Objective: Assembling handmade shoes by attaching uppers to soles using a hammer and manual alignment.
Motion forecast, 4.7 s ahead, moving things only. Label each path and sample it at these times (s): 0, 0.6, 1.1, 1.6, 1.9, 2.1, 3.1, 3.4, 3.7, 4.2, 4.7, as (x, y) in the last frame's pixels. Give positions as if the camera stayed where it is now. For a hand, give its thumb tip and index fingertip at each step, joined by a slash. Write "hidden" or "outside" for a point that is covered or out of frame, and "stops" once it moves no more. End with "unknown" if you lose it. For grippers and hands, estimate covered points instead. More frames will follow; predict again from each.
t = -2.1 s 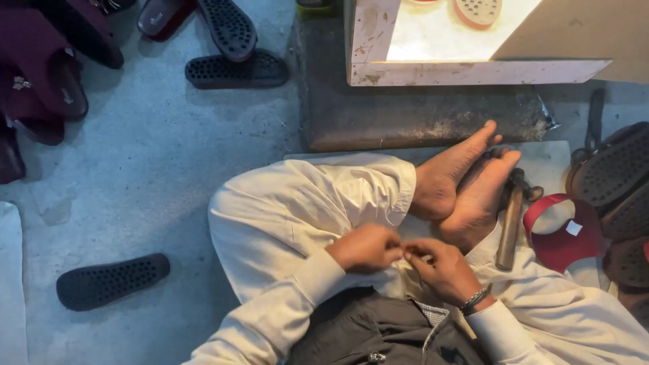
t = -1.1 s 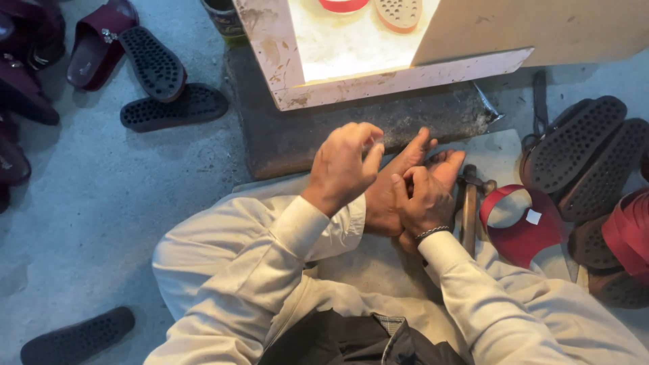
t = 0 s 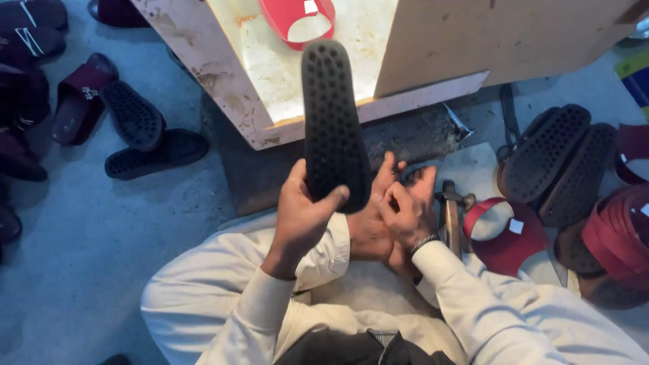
black perforated sandal sole: (333, 127) (441, 193) (413, 236) (422, 223) (416, 229) (416, 229) (416, 229) (416, 229) hidden hidden hidden
red sandal upper with ornament: (297, 18) (297, 18) (297, 18) (323, 29) (411, 165) (435, 159) (435, 240) (435, 237) stops
left hand: (346, 190)/(334, 169) (361, 169)/(359, 143) (311, 69)/(304, 49) (314, 47)/(320, 49) (370, 160)/(375, 157) (416, 173)/(410, 108) (424, 262)/(453, 229) (428, 253)/(448, 226) (431, 252)/(448, 222) (426, 249)/(445, 217) (427, 246)/(443, 223)
right hand: (377, 193)/(394, 201) (436, 208)/(463, 185) (411, 250)/(422, 232) (416, 258)/(436, 196) (482, 208)/(479, 140) (450, 169)/(456, 155) (453, 238)/(452, 230) (459, 235)/(454, 229) (460, 234)/(456, 227) (467, 228)/(458, 218) (459, 231)/(453, 223)

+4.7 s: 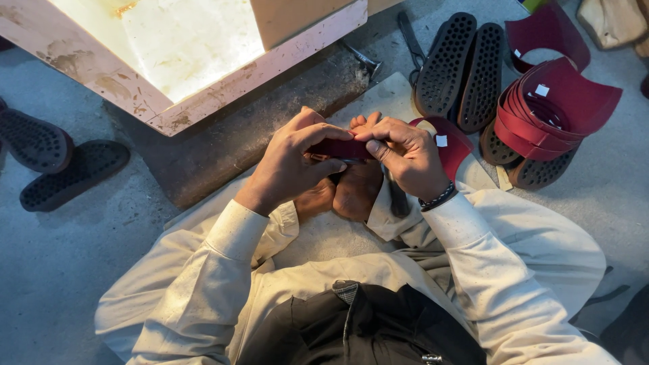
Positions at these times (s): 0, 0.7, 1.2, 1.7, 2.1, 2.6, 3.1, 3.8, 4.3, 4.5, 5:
red sandal upper with ornament: (340, 148) (343, 147) (341, 149) (343, 147) (343, 148) (347, 147) (339, 157) (332, 233) (332, 230) (330, 230) (326, 234)
left hand: (344, 167)/(348, 139) (347, 163)/(350, 133) (347, 166)/(349, 137) (348, 166)/(348, 135) (345, 164)/(346, 136) (348, 166)/(349, 135) (339, 172)/(343, 145) (345, 274)/(331, 248) (348, 287)/(333, 252) (344, 286)/(332, 256) (339, 276)/(323, 263)
right hand: (366, 143)/(358, 137) (369, 140)/(361, 136) (366, 143)/(358, 138) (366, 138)/(358, 133) (364, 142)/(357, 136) (345, 152)/(350, 135) (353, 153)/(355, 141) (335, 234)/(338, 237) (336, 221)/(342, 226) (333, 224)/(340, 228) (328, 233)/(334, 233)

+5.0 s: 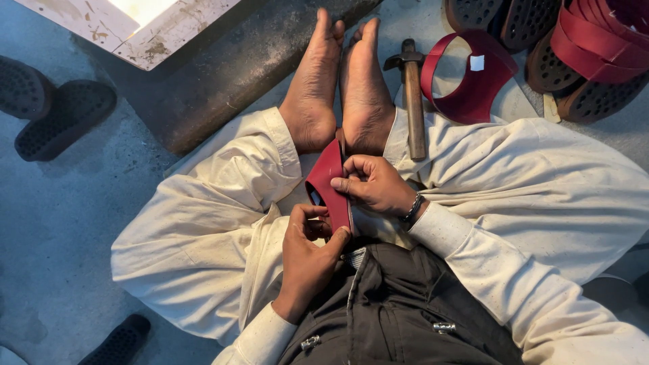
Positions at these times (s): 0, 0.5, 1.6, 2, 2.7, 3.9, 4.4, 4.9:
black perforated sandal sole: (343, 198) (345, 197) (341, 174) (343, 167) (335, 163) (332, 163) (336, 168) (330, 172)
red sandal upper with ornament: (329, 185) (329, 183) (328, 172) (331, 176) (328, 181) (330, 183) (330, 179) (335, 151)
left hand: (344, 228)/(327, 215) (344, 208)/(335, 202) (349, 195)/(339, 194) (316, 170)/(301, 165) (323, 148)/(318, 143) (326, 141)/(309, 114) (317, 147)/(292, 135) (341, 222)/(312, 176)
right hand: (333, 182)/(340, 182) (333, 170)/(342, 164) (330, 180)/(343, 156) (331, 171)/(337, 133) (329, 168)/(330, 137) (331, 143)/(334, 141) (334, 159)/(341, 139) (349, 188)/(349, 157)

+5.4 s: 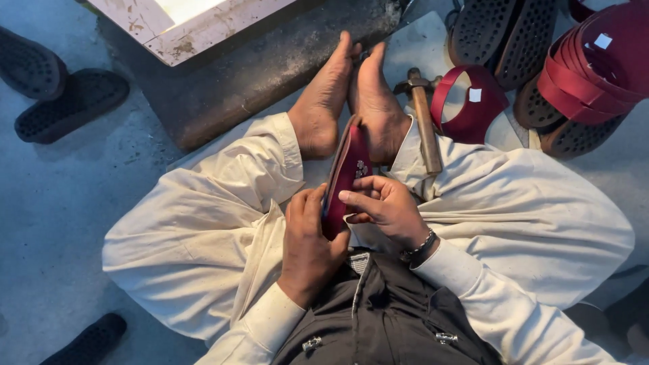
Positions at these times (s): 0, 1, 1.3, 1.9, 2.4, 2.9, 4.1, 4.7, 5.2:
black perforated sandal sole: (336, 177) (343, 185) (342, 184) (341, 188) (335, 180) (343, 170) (334, 169) (339, 160) (341, 156)
red sandal upper with ornament: (350, 174) (358, 187) (357, 186) (355, 187) (348, 189) (355, 191) (346, 183) (349, 174) (352, 172)
left hand: (343, 226)/(326, 184) (364, 238)/(341, 191) (354, 233)/(339, 193) (349, 225)/(337, 202) (332, 212)/(332, 175) (339, 210)/(336, 171) (333, 197)/(331, 172) (340, 170)/(341, 142) (345, 159)/(342, 150)
right hand: (342, 194)/(349, 191) (363, 203)/(368, 222) (360, 199)/(361, 199) (352, 192)/(362, 201) (374, 160)/(378, 155) (362, 170)/(363, 169) (351, 155)/(354, 159) (351, 154)/(356, 158) (351, 151)/(356, 154)

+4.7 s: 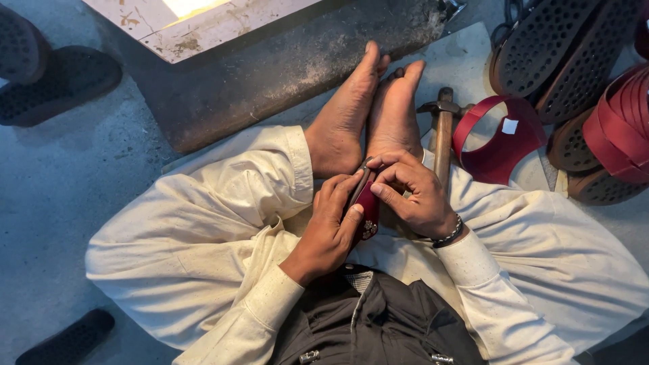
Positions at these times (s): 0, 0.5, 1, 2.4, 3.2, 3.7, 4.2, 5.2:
black perforated sandal sole: (357, 191) (360, 186) (359, 199) (343, 294) (314, 203) (369, 281) (349, 324) (326, 229)
red sandal upper with ornament: (367, 208) (371, 206) (368, 215) (368, 252) (324, 180) (384, 258) (355, 347) (329, 230)
wooden-handled hammer: (444, 134) (444, 134) (444, 134) (389, 157) (326, 280) (533, 186) (382, 269) (368, 282)
left hand: (358, 204)/(362, 169) (365, 191)/(361, 178) (361, 182)/(356, 174) (364, 268)/(373, 252) (327, 189)/(359, 194) (354, 240)/(323, 192) (371, 276)/(404, 264) (312, 162)/(305, 149)
right hand: (371, 186)/(376, 189) (372, 182)/(377, 185) (368, 170)/(373, 182) (409, 246)/(424, 174) (361, 315)/(358, 285) (522, 286)/(517, 236) outside/(416, 292) (391, 332)/(378, 282)

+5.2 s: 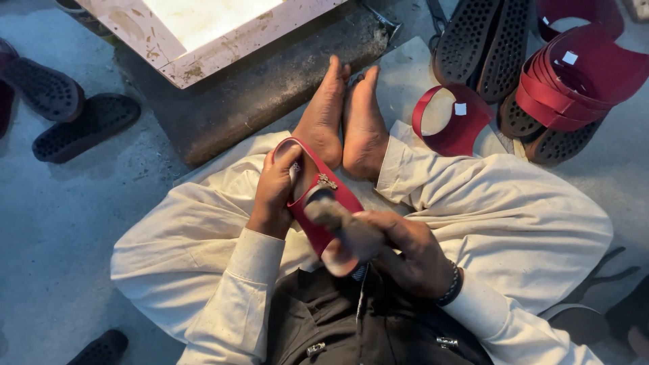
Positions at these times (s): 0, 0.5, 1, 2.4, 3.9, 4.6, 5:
black perforated sandal sole: (316, 208) (341, 223) (321, 244) (333, 155) (351, 205) (330, 215) (332, 201)
red sandal upper with ornament: (319, 208) (342, 250) (303, 271) (332, 122) (353, 185) (332, 195) (328, 172)
wooden-handled hammer: (353, 231) (400, 168) (415, 169) (429, 182) (386, 136) stops
left hand: (296, 147)/(291, 143) (358, 148)/(352, 126) (374, 192)/(377, 173) (346, 157)/(301, 130) (326, 213)/(335, 184) (290, 165)/(319, 169) (334, 239)/(319, 201)
right hand: (370, 248)/(357, 218) (397, 193)/(390, 190) (420, 195)/(419, 193) (409, 175)/(413, 173) (382, 144)/(367, 131) (379, 152)/(343, 153) (355, 156)/(335, 156)

